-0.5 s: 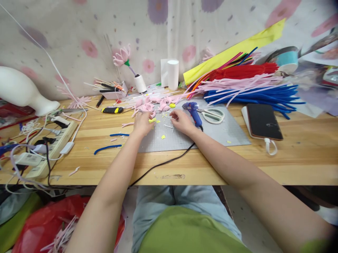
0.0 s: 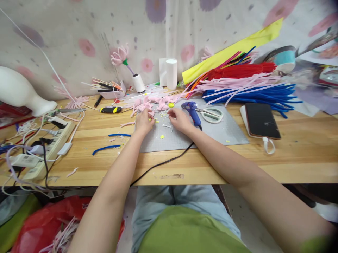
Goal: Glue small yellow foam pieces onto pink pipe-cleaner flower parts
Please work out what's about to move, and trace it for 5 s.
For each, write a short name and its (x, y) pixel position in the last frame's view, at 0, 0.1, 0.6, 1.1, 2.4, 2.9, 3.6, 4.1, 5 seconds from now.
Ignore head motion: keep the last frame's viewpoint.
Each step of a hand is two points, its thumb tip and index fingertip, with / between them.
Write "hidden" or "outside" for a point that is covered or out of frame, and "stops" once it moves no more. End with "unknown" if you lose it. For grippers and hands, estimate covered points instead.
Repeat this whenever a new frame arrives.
left hand: (152, 120)/(152, 112) (152, 120)/(152, 111) (145, 118)/(145, 109) (154, 118)/(152, 113) (159, 127)/(158, 119) (139, 120)/(134, 115) (135, 121)/(132, 117) (140, 122)/(139, 117) (159, 123)/(155, 115)
right hand: (170, 118)/(166, 115) (165, 119)/(162, 116) (160, 112)/(161, 113) (167, 114)/(162, 113) (166, 128)/(161, 119) (169, 126)/(164, 120) (170, 122)/(168, 119) (156, 121)/(154, 115) (164, 122)/(163, 116)

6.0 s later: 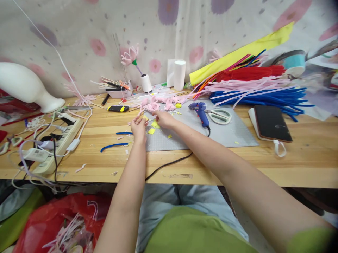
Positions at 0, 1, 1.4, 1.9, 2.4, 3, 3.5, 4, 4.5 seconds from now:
small yellow foam piece stack: (155, 124) (155, 124) (155, 124) (158, 119) (158, 121) (158, 120) (153, 119) (144, 118) (146, 118)
left hand: (145, 118)/(139, 116) (146, 118)/(141, 117) (147, 119)/(141, 118) (152, 119)/(145, 117) (157, 122)/(153, 117) (160, 122)/(152, 117) (153, 120)/(145, 117) (144, 118)/(137, 117) (146, 119)/(139, 117)
right hand: (160, 122)/(152, 116) (160, 122)/(152, 117) (160, 124)/(152, 118) (160, 122)/(158, 109) (161, 125)/(158, 112) (161, 123)/(159, 114) (161, 119)/(161, 113) (159, 120)/(157, 112) (159, 119)/(155, 112)

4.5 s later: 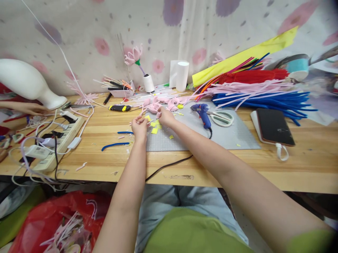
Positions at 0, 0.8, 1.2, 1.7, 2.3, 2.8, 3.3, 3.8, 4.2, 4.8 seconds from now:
small yellow foam piece stack: (148, 118) (157, 121) (158, 120) (159, 119) (160, 118) (159, 118) (160, 118) (152, 117) (147, 117) (162, 121)
left hand: (147, 119)/(141, 117) (157, 121)/(151, 118) (159, 121)/(152, 119) (159, 119)/(153, 119) (160, 118)/(154, 119) (161, 118)/(153, 118) (157, 116)/(150, 117) (151, 117)/(143, 117) (146, 117)/(139, 118) (163, 121)/(154, 119)
right hand: (160, 119)/(157, 112) (168, 128)/(163, 122) (166, 123)/(165, 115) (162, 119)/(167, 115) (162, 119)/(167, 115) (162, 119)/(166, 114) (162, 117)/(166, 112) (161, 120)/(161, 115) (160, 121)/(157, 115) (166, 123)/(168, 114)

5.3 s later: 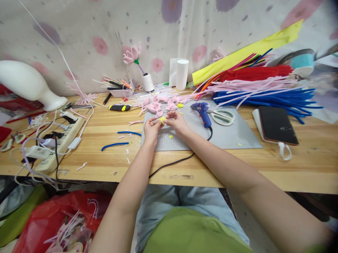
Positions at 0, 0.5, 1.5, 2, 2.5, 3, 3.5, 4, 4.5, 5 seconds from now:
small yellow foam piece stack: (162, 120) (163, 120) (145, 117) (157, 119) (161, 120) (162, 120) (161, 120) (162, 121) (161, 120) (145, 115)
left hand: (163, 120)/(155, 119) (161, 116)/(159, 119) (144, 117)/(138, 118) (157, 119)/(149, 118) (163, 121)/(154, 119) (161, 119)/(155, 118) (163, 120)/(154, 118) (163, 120)/(155, 118) (162, 120)/(154, 118) (144, 116)/(136, 117)
right hand: (164, 122)/(168, 115) (164, 121)/(170, 115) (162, 127)/(157, 121) (163, 121)/(165, 115) (164, 121)/(168, 116) (165, 121)/(169, 116) (163, 121)/(167, 115) (163, 120)/(167, 115) (163, 120)/(167, 115) (159, 122)/(158, 117)

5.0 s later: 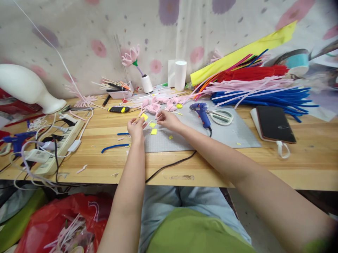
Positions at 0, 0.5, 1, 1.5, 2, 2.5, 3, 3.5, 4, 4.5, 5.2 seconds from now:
small yellow foam piece stack: (144, 117) (140, 117) (159, 120) (161, 120) (151, 118) (167, 124) (169, 123) (169, 122) stops
small yellow foam piece: (153, 125) (159, 122) (166, 118) (166, 115) (177, 117) (173, 121) (170, 123) hidden hidden hidden hidden
left hand: (143, 117)/(135, 119) (139, 118)/(133, 120) (158, 119)/(152, 120) (160, 120)/(156, 117) (152, 119)/(147, 116) (167, 123)/(161, 121) (168, 124)/(162, 121) (168, 123)/(162, 120) stops
right hand: (158, 123)/(157, 118) (155, 123)/(152, 120) (167, 118)/(170, 114) (168, 115)/(170, 111) (178, 117)/(181, 114) (174, 120)/(177, 117) (172, 122)/(174, 118) (172, 121)/(175, 118) (172, 121)/(175, 118) (169, 123)/(174, 118) (169, 123)/(174, 117)

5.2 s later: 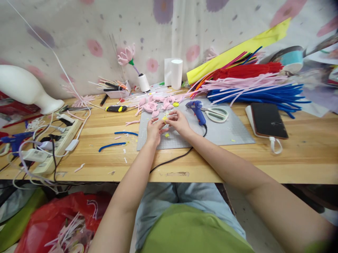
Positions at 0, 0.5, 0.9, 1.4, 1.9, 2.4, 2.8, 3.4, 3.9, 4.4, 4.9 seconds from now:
white-handled scissors: (215, 114) (215, 114) (215, 114) (215, 114) (215, 113) (235, 80) (173, 118) (170, 126) stops
small yellow foam piece stack: (165, 119) (164, 120) (164, 119) (160, 119) (153, 117) (146, 115) (145, 116) (148, 115) stops
left hand: (165, 119)/(157, 119) (164, 121)/(156, 118) (167, 121)/(157, 118) (159, 120)/(149, 119) (152, 119)/(144, 120) (146, 118)/(138, 120) (146, 118)/(139, 121) (148, 118)/(146, 118) stops
right hand: (165, 121)/(170, 116) (166, 120)/(170, 114) (166, 120)/(171, 114) (186, 123)/(187, 120) (216, 117)/(216, 116) (227, 95)/(228, 91) (170, 124)/(175, 121) (167, 130)/(172, 128) (167, 131)/(172, 128) (166, 129)/(171, 128) (165, 128)/(172, 128)

